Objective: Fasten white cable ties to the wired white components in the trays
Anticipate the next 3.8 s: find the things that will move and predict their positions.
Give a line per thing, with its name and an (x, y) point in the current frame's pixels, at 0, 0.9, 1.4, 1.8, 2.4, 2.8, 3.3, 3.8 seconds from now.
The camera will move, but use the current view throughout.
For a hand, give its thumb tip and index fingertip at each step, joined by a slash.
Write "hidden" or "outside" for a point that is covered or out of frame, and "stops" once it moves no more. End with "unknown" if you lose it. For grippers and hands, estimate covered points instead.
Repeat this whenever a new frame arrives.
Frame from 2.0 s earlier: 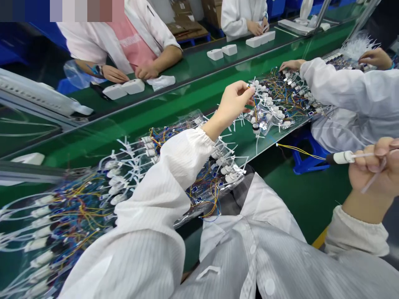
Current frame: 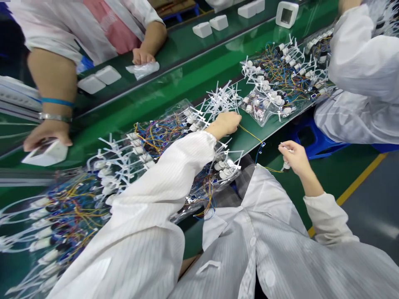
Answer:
wired white component with cable tie: (286, 164) (275, 158) (269, 154) (276, 152) (281, 151) (280, 149) (278, 150) (276, 140)
left hand: (234, 126)/(238, 123) (234, 125)/(238, 123) (244, 134)/(251, 126) (271, 145)/(274, 145) (274, 140)/(273, 144) (279, 139)/(274, 143) (276, 143)/(274, 143) (280, 132)/(270, 133)
right hand: (277, 147)/(280, 148) (260, 149)/(263, 147) (266, 148)/(269, 146) (271, 147)/(277, 145) (273, 141)/(278, 141) (277, 141)/(274, 141) (273, 138)/(275, 137) (263, 143)/(273, 138)

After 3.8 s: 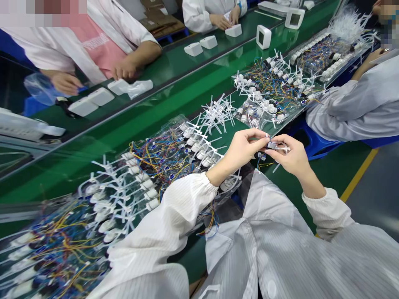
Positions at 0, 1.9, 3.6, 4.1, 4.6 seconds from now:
wired white component with cable tie: (273, 148) hidden (260, 127) (306, 100) (336, 107)
wired white component with cable tie: hidden (252, 124) (213, 113) (241, 127) (239, 127)
left hand: (276, 140)/(267, 141) (236, 67)/(230, 85) outside/(169, 26) (231, 101)/(232, 105) (220, 109)/(217, 99)

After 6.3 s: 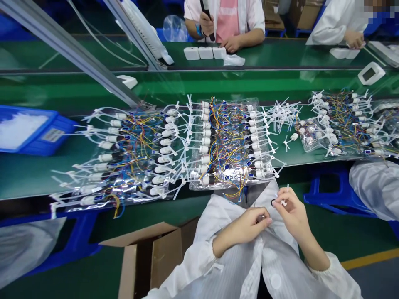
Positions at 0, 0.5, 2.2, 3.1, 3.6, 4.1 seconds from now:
wired white component with cable tie: (276, 203) (274, 199) (262, 204) (263, 208) (266, 204) (264, 208)
left hand: (275, 225)/(266, 225) (269, 214)/(258, 221) (262, 207)/(258, 204) (265, 215)/(261, 207) (262, 216)/(266, 210) (263, 217)/(261, 209)
right hand: (275, 208)/(276, 203) (273, 201)/(277, 190) (259, 205)/(262, 206) (261, 213)/(268, 213) (261, 211)/(264, 215) (262, 212)/(265, 216)

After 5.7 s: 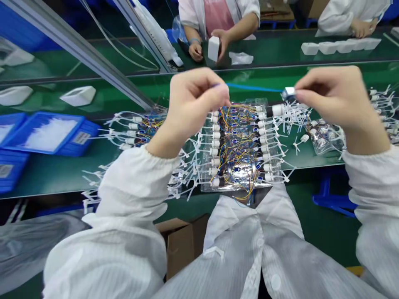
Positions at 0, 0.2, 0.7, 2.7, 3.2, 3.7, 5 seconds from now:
wired white component with cable tie: (276, 110) (258, 97) (259, 108) stops
wired white component with cable tie: (305, 138) (305, 138) (305, 138) (398, 271) (311, 221) (272, 210) (273, 212)
right hand: (286, 94)/(289, 98) (260, 81)/(267, 84) (261, 106)/(262, 107) unknown

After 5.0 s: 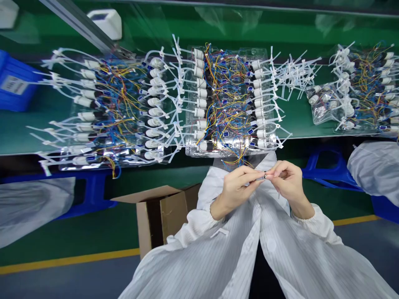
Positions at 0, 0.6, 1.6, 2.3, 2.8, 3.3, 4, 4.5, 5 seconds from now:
wired white component with cable tie: (265, 176) (269, 175) (290, 45) (257, 56) stops
wired white component with cable tie: (203, 146) (203, 146) (203, 146) (203, 146) (203, 146) (203, 146) (208, 149) (194, 154) (186, 159)
left hand: (263, 180)/(268, 176) (264, 179)/(269, 176) outside/(206, 32) (219, 32)/(219, 30) (182, 106)/(188, 104) (208, 158)/(201, 156) (191, 151)/(181, 146) (177, 157)/(168, 165) unknown
right hand: (259, 181)/(273, 179) (261, 179)/(271, 173) outside/(302, 25) (253, 48)/(257, 53) (263, 42)/(264, 35) (275, 186)/(274, 188) (244, 176)/(250, 170) (230, 189)/(236, 178) (212, 182)/(204, 167)

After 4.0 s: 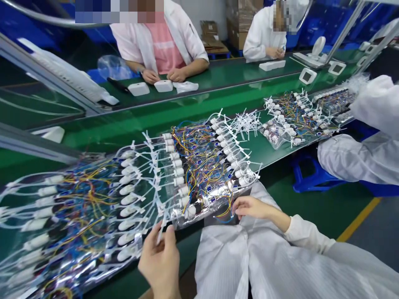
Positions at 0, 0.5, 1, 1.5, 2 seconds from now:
wired white component with cable tie: (190, 213) (175, 227) (166, 238) (155, 252) (181, 222)
left hand: (173, 224)/(160, 223) (157, 240)/(148, 255) unknown
right hand: (233, 224)/(238, 213) (225, 245)/(228, 230) (203, 248)/(190, 235) (214, 204)/(212, 211) (214, 189)/(212, 192)

